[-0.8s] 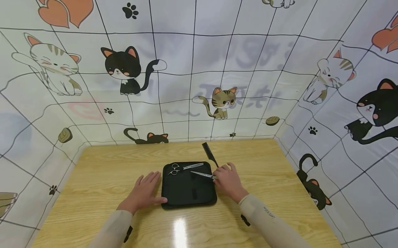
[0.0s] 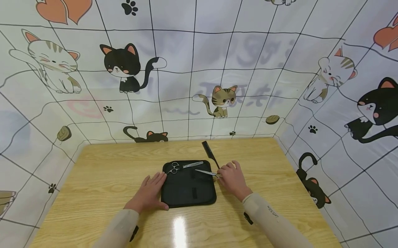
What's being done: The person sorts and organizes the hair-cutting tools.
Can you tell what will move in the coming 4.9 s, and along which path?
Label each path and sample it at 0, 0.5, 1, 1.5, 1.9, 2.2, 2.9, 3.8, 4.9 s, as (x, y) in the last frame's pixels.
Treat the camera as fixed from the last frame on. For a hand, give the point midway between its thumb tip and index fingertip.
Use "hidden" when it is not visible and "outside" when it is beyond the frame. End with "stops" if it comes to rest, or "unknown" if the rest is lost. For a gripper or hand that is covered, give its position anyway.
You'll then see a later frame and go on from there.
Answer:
silver straight hair-cutting scissors: (213, 174) (214, 175) (212, 174) (208, 173) (207, 172) (205, 172) (203, 172) (201, 173) (200, 173)
right hand: (221, 176) (221, 177) (219, 176) (215, 173) (213, 173) (212, 172) (209, 173) (209, 171) (212, 173)

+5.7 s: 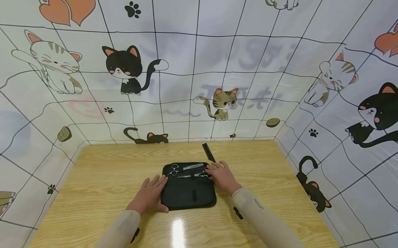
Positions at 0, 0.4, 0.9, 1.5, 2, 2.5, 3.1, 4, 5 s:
right hand: (210, 174) (210, 174) (209, 175) (208, 175) (206, 175) (205, 176) (204, 176) (201, 177) (211, 169)

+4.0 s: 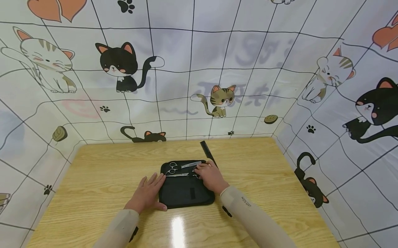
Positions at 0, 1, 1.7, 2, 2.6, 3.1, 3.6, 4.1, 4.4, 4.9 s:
right hand: (199, 175) (209, 167) (219, 164) (218, 165) (222, 166) (227, 166) (228, 166) (230, 166) (229, 164) (222, 160)

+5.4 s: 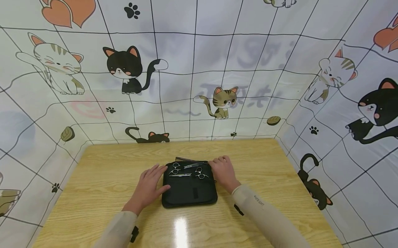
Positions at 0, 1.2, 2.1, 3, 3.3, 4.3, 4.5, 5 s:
black tail comb: (197, 162) (189, 170) (186, 172) (187, 171) (187, 172) (179, 179) (175, 180) (169, 184)
left hand: (170, 177) (180, 174) (185, 177) (187, 179) (187, 180) (179, 182) (177, 183) (171, 188)
right hand: (214, 164) (202, 170) (198, 173) (198, 175) (198, 175) (205, 176) (208, 175) (211, 178)

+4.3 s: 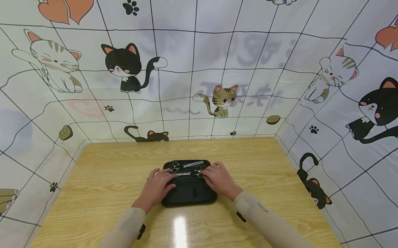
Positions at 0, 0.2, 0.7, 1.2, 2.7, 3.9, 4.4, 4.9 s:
black tail comb: (178, 178) (175, 179) (168, 183) (168, 186) (174, 189) (180, 191) (183, 191) (186, 192)
left hand: (179, 181) (176, 182) (170, 187) (170, 190) (175, 193) (180, 194) (184, 194) (187, 194)
right hand: (205, 175) (208, 175) (211, 177) (212, 185) (212, 187) unknown

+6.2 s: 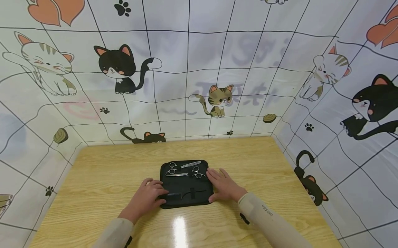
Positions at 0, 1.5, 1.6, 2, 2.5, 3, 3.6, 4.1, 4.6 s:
left hand: (169, 198) (176, 196) (176, 196) (175, 196) (169, 196) (169, 197) (169, 198) (169, 192) (163, 178)

